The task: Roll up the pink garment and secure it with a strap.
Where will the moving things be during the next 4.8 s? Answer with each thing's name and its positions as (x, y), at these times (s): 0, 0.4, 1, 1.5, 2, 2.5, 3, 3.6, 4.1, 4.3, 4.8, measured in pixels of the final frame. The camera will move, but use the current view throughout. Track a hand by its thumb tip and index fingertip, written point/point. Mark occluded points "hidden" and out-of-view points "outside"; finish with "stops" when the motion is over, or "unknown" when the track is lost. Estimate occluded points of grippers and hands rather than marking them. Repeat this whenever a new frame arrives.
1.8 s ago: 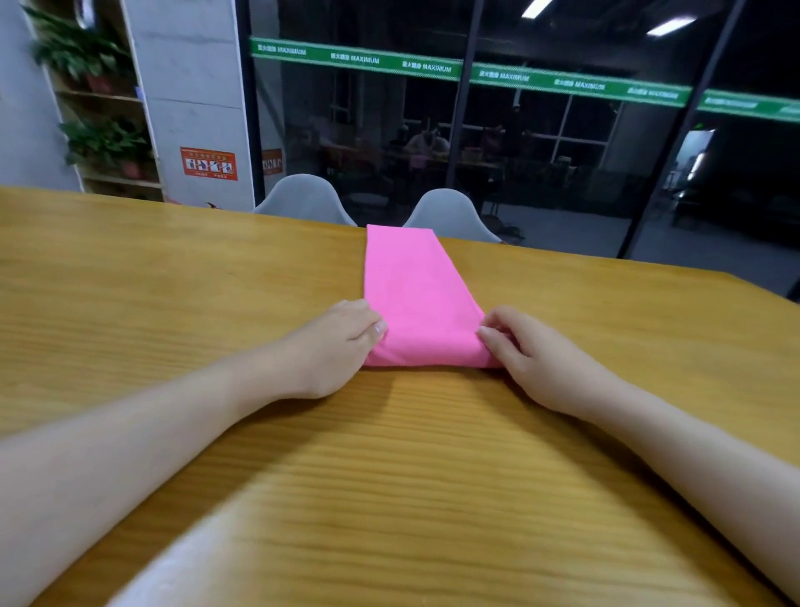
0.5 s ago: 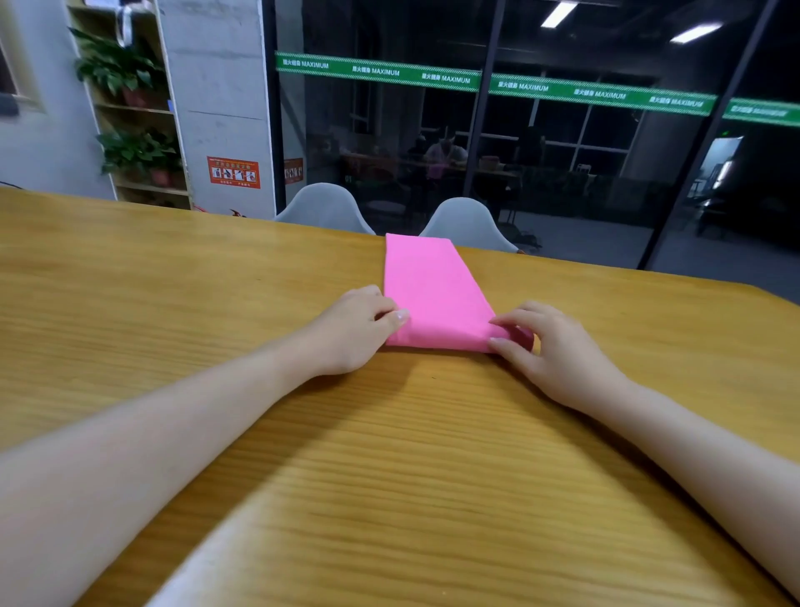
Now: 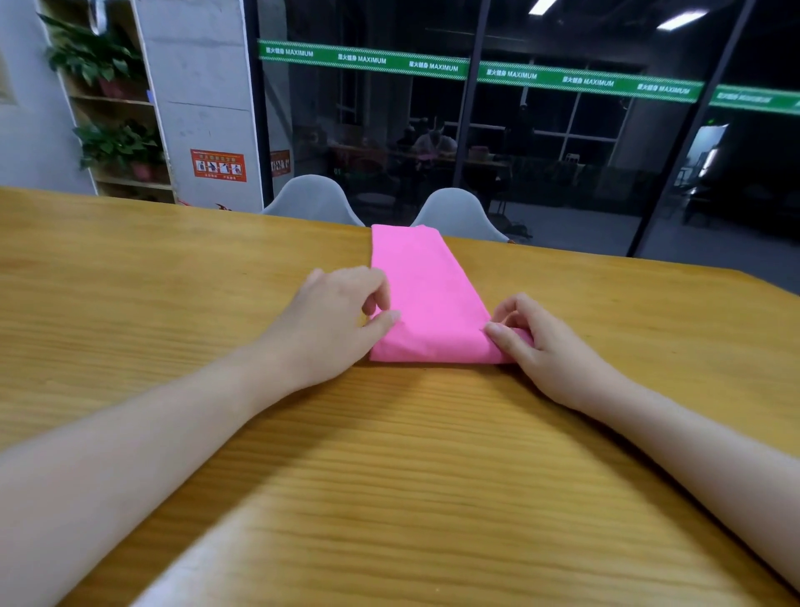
pink garment with strap: (426, 304) (425, 301) (424, 295) (425, 298) (427, 290) (434, 302) (439, 303) (434, 300) (426, 308) (425, 321) (423, 312)
left hand: (399, 312)/(384, 317) (407, 352)/(372, 334) (395, 313)/(367, 341) (398, 317)/(381, 330) (404, 336)/(389, 314) (403, 319)/(374, 342) (407, 319)/(399, 335) (415, 331)/(409, 308) (414, 358)/(387, 337) (412, 363)/(378, 356) (415, 332)/(398, 335)
right hand: (486, 326)/(490, 334) (489, 335)/(486, 329) (492, 318)/(498, 346) (498, 318)/(490, 329) (478, 331)/(482, 308) (486, 318)/(490, 349) (497, 327)/(502, 337) (494, 317)/(510, 346) (471, 352)/(486, 337) (477, 360)/(484, 359) (473, 344)/(486, 331)

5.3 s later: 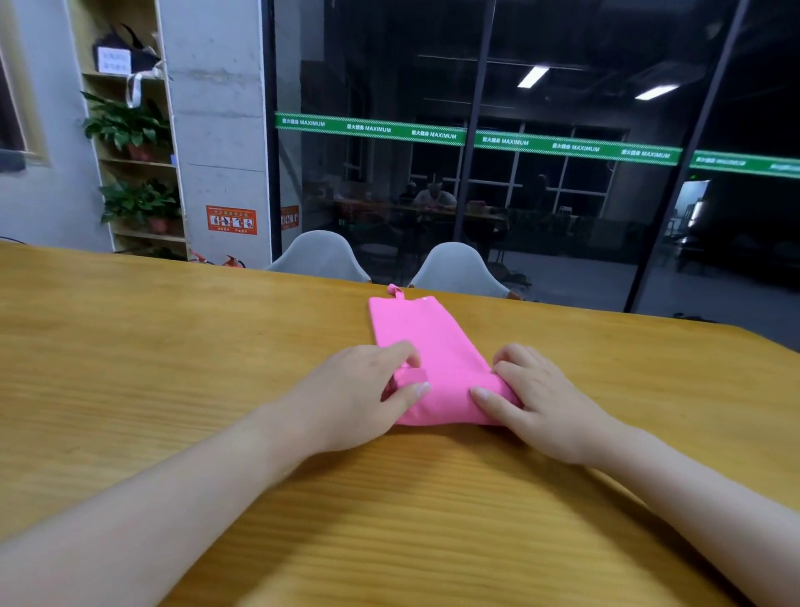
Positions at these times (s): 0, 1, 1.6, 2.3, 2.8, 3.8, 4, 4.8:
pink garment with strap: (432, 369) (448, 392) (445, 380) (441, 399) (442, 389) (450, 404) (451, 399) (461, 418)
left hand: (424, 383)/(420, 364) (449, 447)/(415, 418) (449, 428)/(443, 362) (453, 433)/(403, 414) (447, 435)/(414, 393) (447, 456)/(415, 395) (454, 454)/(407, 407) (472, 468)/(432, 388)
right hand: (474, 389)/(498, 403) (485, 418)/(504, 420) (478, 394)/(506, 412) (466, 434)/(497, 419) (467, 446)/(489, 394) (482, 398)/(487, 410) (473, 372)/(509, 412) (473, 389)/(529, 426)

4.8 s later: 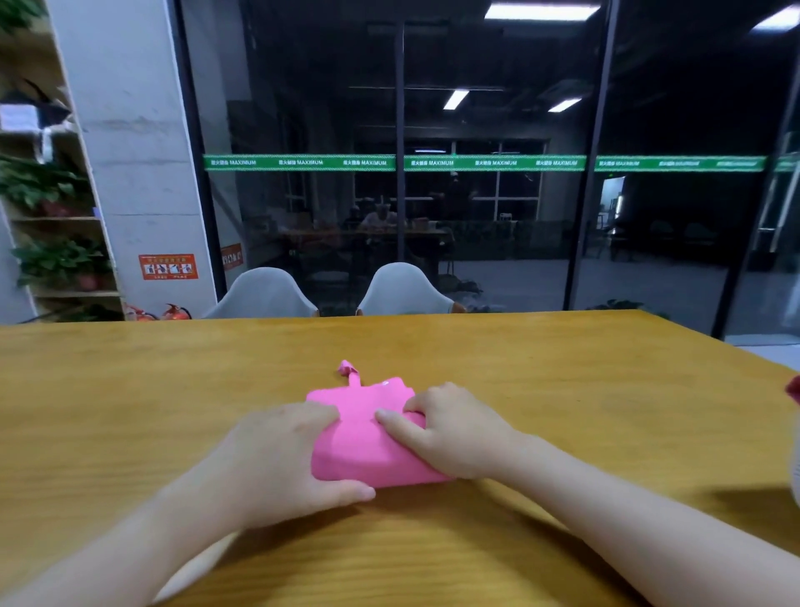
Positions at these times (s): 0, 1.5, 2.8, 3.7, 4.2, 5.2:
pink garment with strap: (369, 442) (362, 440) (351, 442) (351, 461) (359, 459) (393, 443)
left hand: (373, 488)/(344, 417) (363, 484)/(336, 429) (348, 500)/(326, 430) (341, 512)/(322, 456) (363, 518)/(350, 455) (373, 383)/(341, 425)
right hand: (376, 412)/(433, 438) (381, 397)/(414, 430) (358, 433)/(402, 431) (358, 513)/(397, 455) (370, 505)/(393, 447) (401, 499)/(405, 432)

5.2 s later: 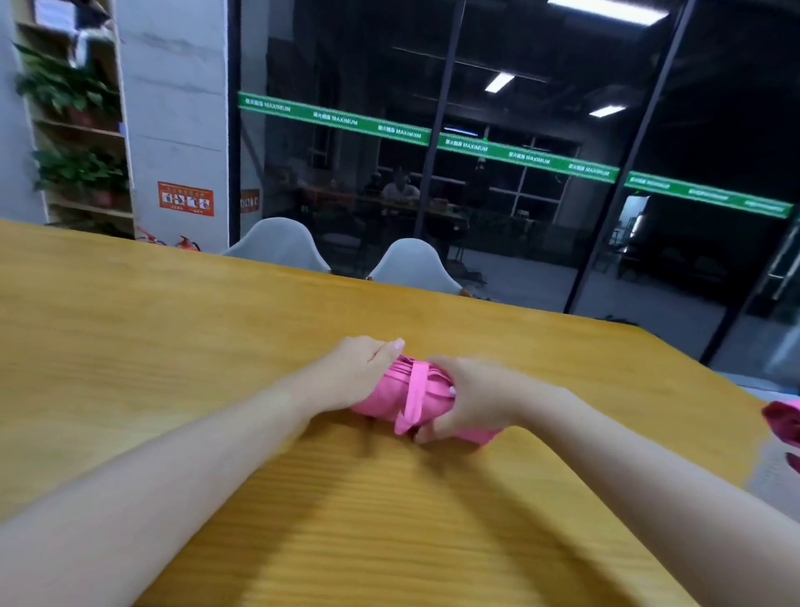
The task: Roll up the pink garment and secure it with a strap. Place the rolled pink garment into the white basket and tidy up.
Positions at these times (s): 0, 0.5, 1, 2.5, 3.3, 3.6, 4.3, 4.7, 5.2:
pink garment with strap: (412, 393) (418, 376) (453, 350) (451, 356) (435, 337) (451, 321) (473, 331) (438, 366) (425, 370)
left hand: (402, 340)/(370, 370) (403, 325)/(387, 360) (456, 368)/(425, 351) (413, 317)/(420, 338) (390, 335)/(387, 340) (405, 333)/(403, 339) (394, 328)/(403, 347) (431, 330)/(436, 328) (432, 327)/(430, 339)
right hand: (415, 439)/(422, 387) (408, 405)/(429, 375) (432, 366)/(454, 315) (440, 377)/(453, 314) (439, 355)/(453, 300) (439, 342)/(467, 299) (467, 310)/(468, 313) (457, 324)/(429, 331) (448, 332)/(415, 351)

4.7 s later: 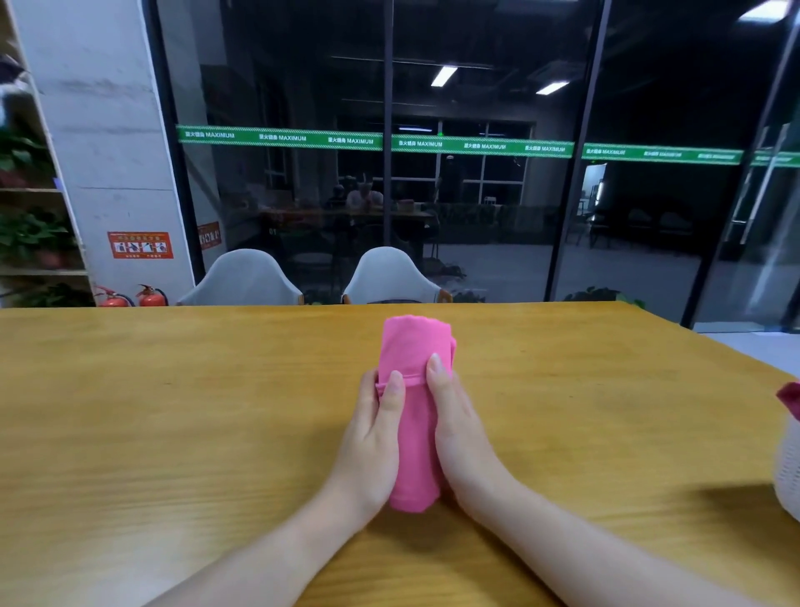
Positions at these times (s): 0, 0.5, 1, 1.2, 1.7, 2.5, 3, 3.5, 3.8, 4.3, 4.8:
pink garment with strap: (416, 411) (404, 414) (560, 383) (737, 373) outside outside outside (622, 375) (433, 356) (396, 352) (401, 351)
white woven plastic basket: (789, 471) (789, 471) (789, 471) (789, 471) (789, 471) (789, 471) (799, 520) (560, 450) (410, 440) (374, 438) (373, 436)
rolled pink garment: (791, 398) (791, 398) (791, 398) (791, 398) (791, 398) (791, 398) outside (514, 359) (370, 357) (340, 366) (349, 364)
left hand: (400, 373)/(408, 364) (401, 368)/(405, 375) (571, 325)/(563, 351) outside/(746, 334) outside outside outside (562, 347)/(544, 370) (353, 344)/(352, 374) (355, 337)/(319, 352) (343, 317)/(312, 304)
right hand: (430, 357)/(402, 366) (422, 366)/(391, 389) (581, 329)/(587, 342) (787, 308)/outside outside outside outside (602, 352)/(610, 332) (415, 339)/(418, 318) (361, 326)/(391, 306) (394, 302)/(393, 301)

